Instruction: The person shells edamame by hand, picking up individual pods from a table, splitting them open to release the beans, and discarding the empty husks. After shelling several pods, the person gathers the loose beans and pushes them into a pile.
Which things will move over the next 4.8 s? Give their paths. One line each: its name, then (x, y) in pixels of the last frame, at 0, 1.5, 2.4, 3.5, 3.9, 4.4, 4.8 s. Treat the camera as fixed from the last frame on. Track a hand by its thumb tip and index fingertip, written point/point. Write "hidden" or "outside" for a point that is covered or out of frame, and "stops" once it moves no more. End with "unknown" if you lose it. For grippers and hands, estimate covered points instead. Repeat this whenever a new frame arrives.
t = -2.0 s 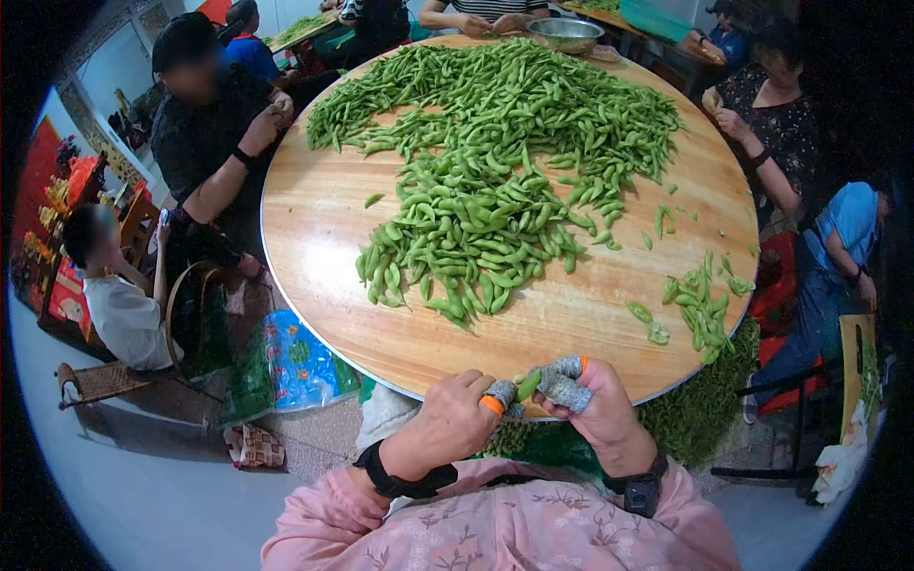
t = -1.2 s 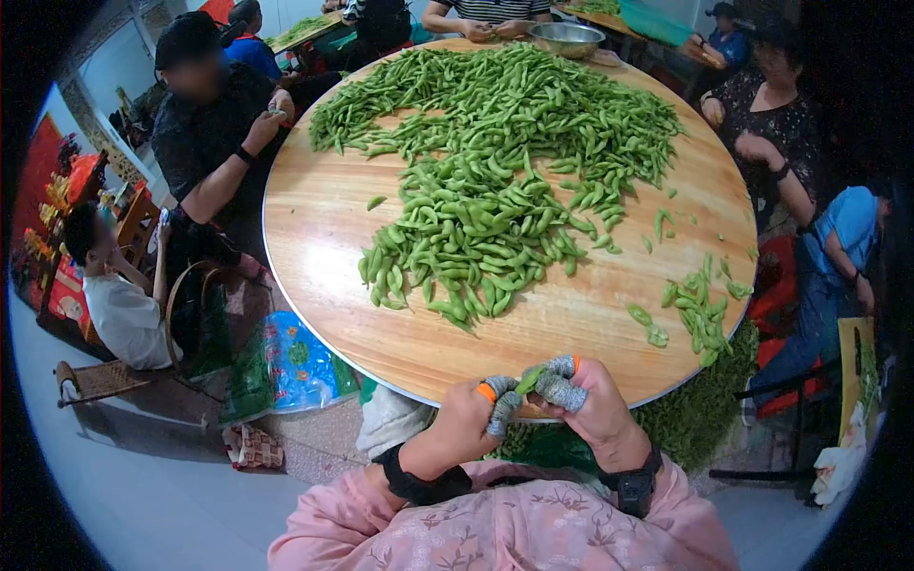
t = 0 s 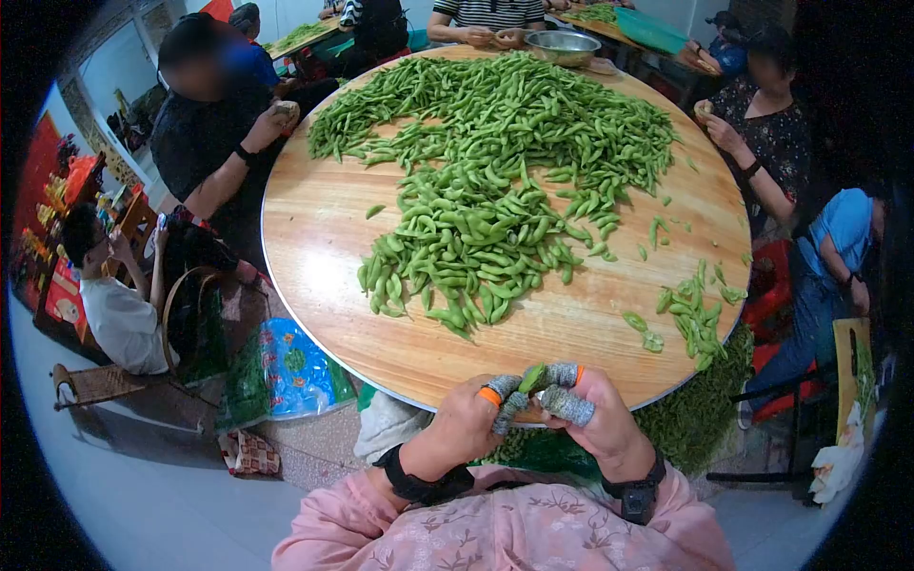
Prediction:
green edamame pod: (531, 378) (536, 378) (512, 401) (630, 325) stops
green edamame pod: hidden hidden hidden hidden (458, 358) (531, 379) (541, 381)
left hand: (510, 403)/(519, 387) (516, 392)/(514, 393) (510, 381)/(515, 395) (447, 336)/(442, 327) (479, 356)/(473, 340) (521, 394)/(525, 389) (510, 415)/(522, 389)
right hand: (549, 392)/(533, 386) (543, 387)/(536, 385) (541, 411)/(531, 397) (628, 364)/(628, 345) (546, 385)/(538, 362) (552, 379)/(545, 362) (558, 395)/(545, 389)

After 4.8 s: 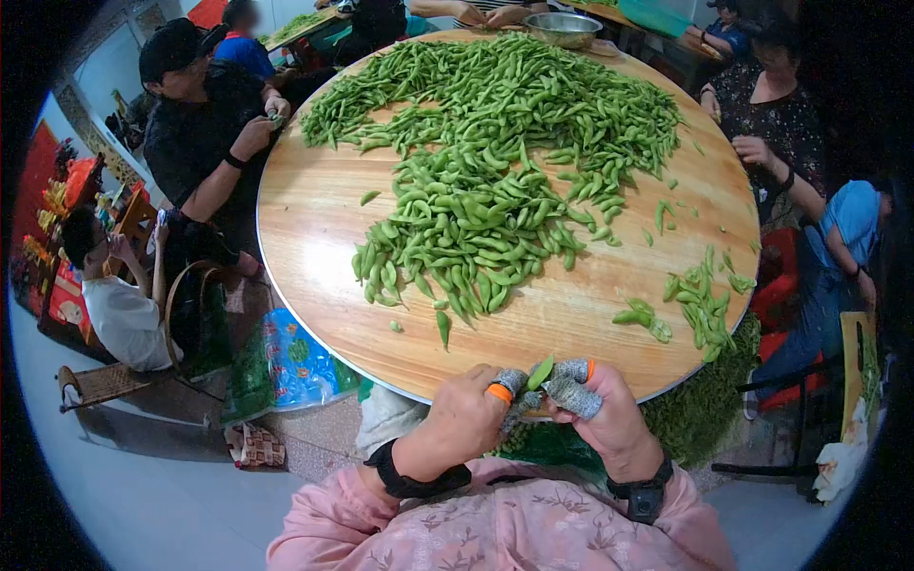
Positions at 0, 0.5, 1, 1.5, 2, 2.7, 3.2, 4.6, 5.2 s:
green edamame pod: (540, 374) (535, 378) (531, 388) (661, 327) hidden hidden hidden hidden hidden
green edamame pod: (444, 328) (444, 328) (444, 328) (443, 325) (504, 360) (531, 385) (542, 381) hidden hidden
pile of empty edamame husks: (703, 301) (703, 301) (703, 301) (703, 301) (703, 301) (703, 301) (703, 301) (723, 277) (738, 278)
left hand: (508, 409)/(519, 383) (513, 401)/(517, 389) (522, 402)/(523, 405) (426, 349)/(438, 325) (496, 371)/(498, 373) (522, 410)/(527, 393) (503, 418)/(515, 394) (505, 396)/(524, 377) (512, 387)/(520, 374)
right hand: (557, 390)/(544, 383) (540, 391)/(531, 389) (542, 400)/(534, 393) (666, 341)/(664, 321) (539, 384)/(533, 359) (552, 394)/(541, 381) (548, 394)/(537, 386) (751, 327)/(752, 316) (689, 230)/(688, 229)

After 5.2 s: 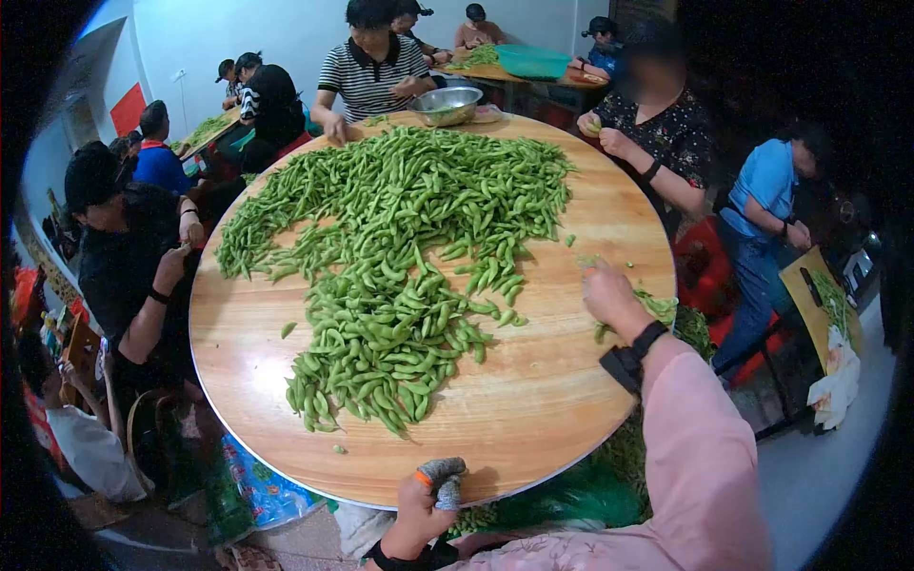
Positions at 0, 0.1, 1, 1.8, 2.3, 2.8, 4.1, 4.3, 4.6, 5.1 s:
green edamame pod: hidden hidden hidden hidden (453, 467) (460, 456) (444, 504) (443, 515) (452, 500) (448, 502)
left hand: (454, 481)/(458, 468) (454, 482)/(457, 468) (383, 485)/(375, 470) (376, 428)/(377, 423) (446, 467)/(447, 450) (458, 484)/(455, 464) (437, 487)/(449, 491) (444, 488)/(454, 491) (458, 499)/(452, 486) (454, 496)/(460, 498)
right hand: (592, 283)/(592, 281) (628, 297)/(627, 293) (517, 443)/(505, 429) (499, 469)/(487, 456) (471, 459)/(456, 437) (489, 454)/(480, 456) (475, 488)/(464, 481) (477, 492)/(465, 487) (484, 475)/(473, 475) (473, 494)/(460, 485)

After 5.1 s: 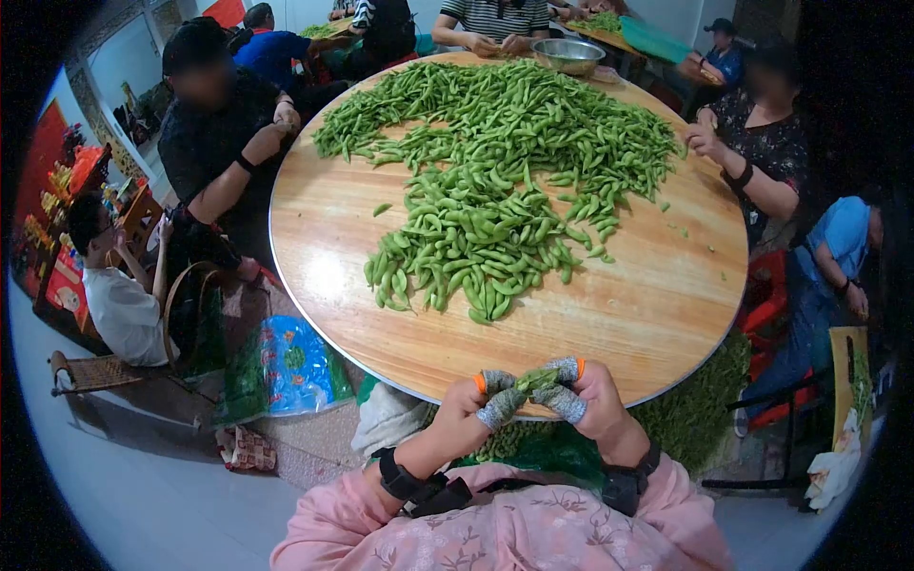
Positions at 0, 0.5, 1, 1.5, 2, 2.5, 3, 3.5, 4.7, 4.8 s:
green edamame pod: (534, 380) (527, 386) (669, 367) (722, 336) stops
green edamame pod: hidden hidden hidden (514, 381) (536, 384) (544, 385) (542, 387) (533, 401) hidden hidden
left hand: (519, 394)/(521, 400) (519, 394)/(522, 399) (464, 340)/(467, 318) (503, 386)/(507, 368) (516, 405)/(522, 386) (504, 418)/(517, 398) (506, 416)/(516, 399) (528, 404)/(531, 409) (519, 384)/(527, 373) (519, 392)/(529, 380)
right hand: (538, 397)/(528, 384) (538, 407)/(525, 391) (682, 369)/(685, 358) (562, 385)/(554, 369) (556, 390)/(549, 378) (549, 395)/(541, 388) (551, 393)/(542, 391) (546, 411)/(539, 404) (550, 373)/(541, 359) (552, 375)/(542, 365)

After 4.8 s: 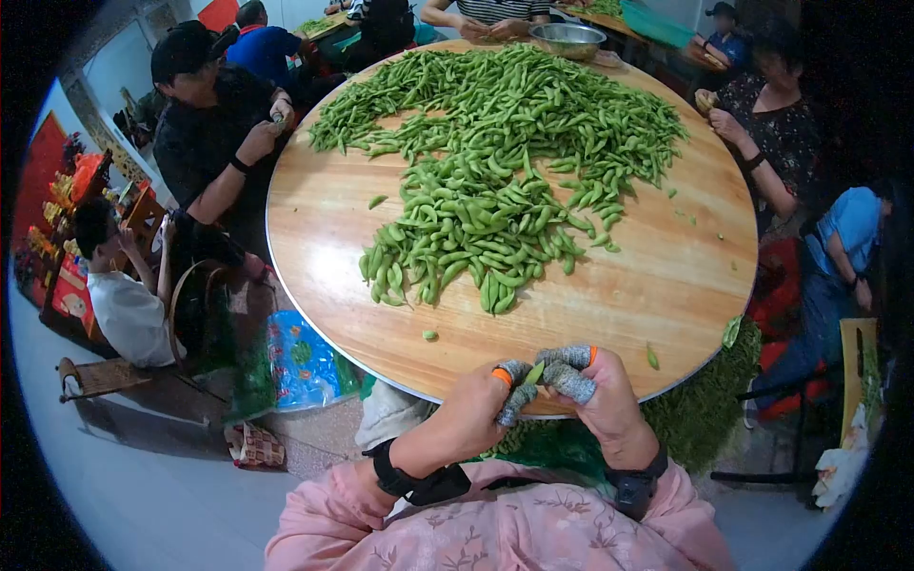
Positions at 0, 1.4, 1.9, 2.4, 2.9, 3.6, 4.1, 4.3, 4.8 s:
green edamame pod: (533, 375) (532, 390) (522, 392) (524, 383) (666, 358) stops
green edamame pod: hidden hidden hidden hidden hidden (509, 293) (542, 364) stops
left hand: (517, 391)/(527, 378) (518, 397)/(525, 403) (518, 403)/(519, 400) (485, 410)/(500, 382) (489, 326)/(486, 299) (487, 307)/(484, 285) (518, 377)/(512, 348) (519, 380)/(513, 351) (525, 392)/(517, 362)
right hand: (550, 374)/(540, 363) (545, 398)/(536, 388) (530, 406)/(525, 395) (550, 385)/(546, 371) (722, 378)/(723, 361) (568, 372)/(561, 353) (559, 376)/(545, 369) (555, 375)/(542, 372) (550, 374)/(543, 373)

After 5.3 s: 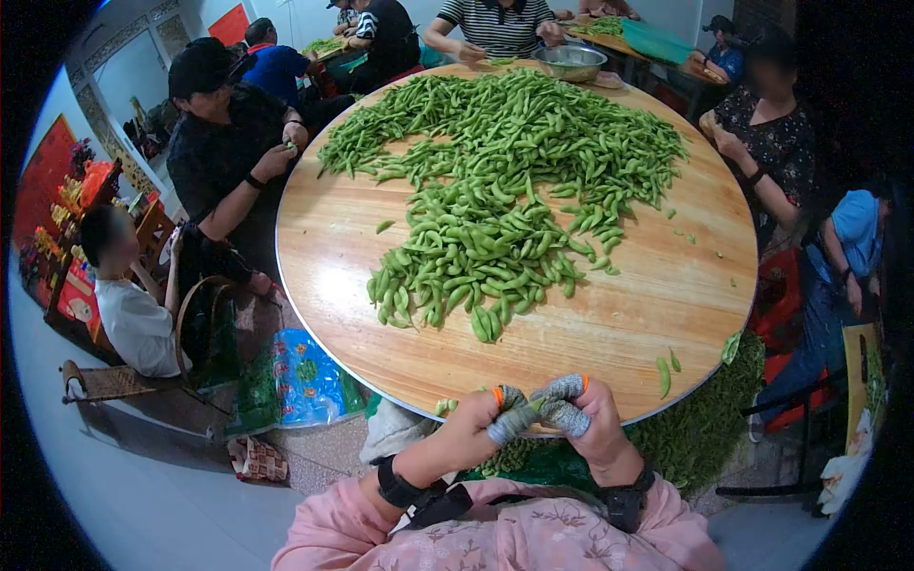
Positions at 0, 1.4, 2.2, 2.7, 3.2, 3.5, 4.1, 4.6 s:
green edamame pod: (536, 407) (511, 401) (658, 354) stops
green edamame pod: hidden hidden hidden (477, 332) (515, 383) (519, 389) (531, 389) (523, 408)
left hand: (528, 423)/(530, 418) (497, 390)/(507, 418) (468, 333)/(459, 325) (480, 349)/(476, 350) (508, 389)/(511, 389) (511, 398)/(513, 400) (509, 417)/(511, 394) (515, 410)/(515, 420)
right hand: (546, 411)/(534, 405) (531, 412)/(522, 406) (708, 369)/(708, 357) (537, 390)/(531, 371) (532, 390)/(524, 385) (537, 396)/(530, 394) (536, 399)/(529, 395) (532, 417)/(526, 411)

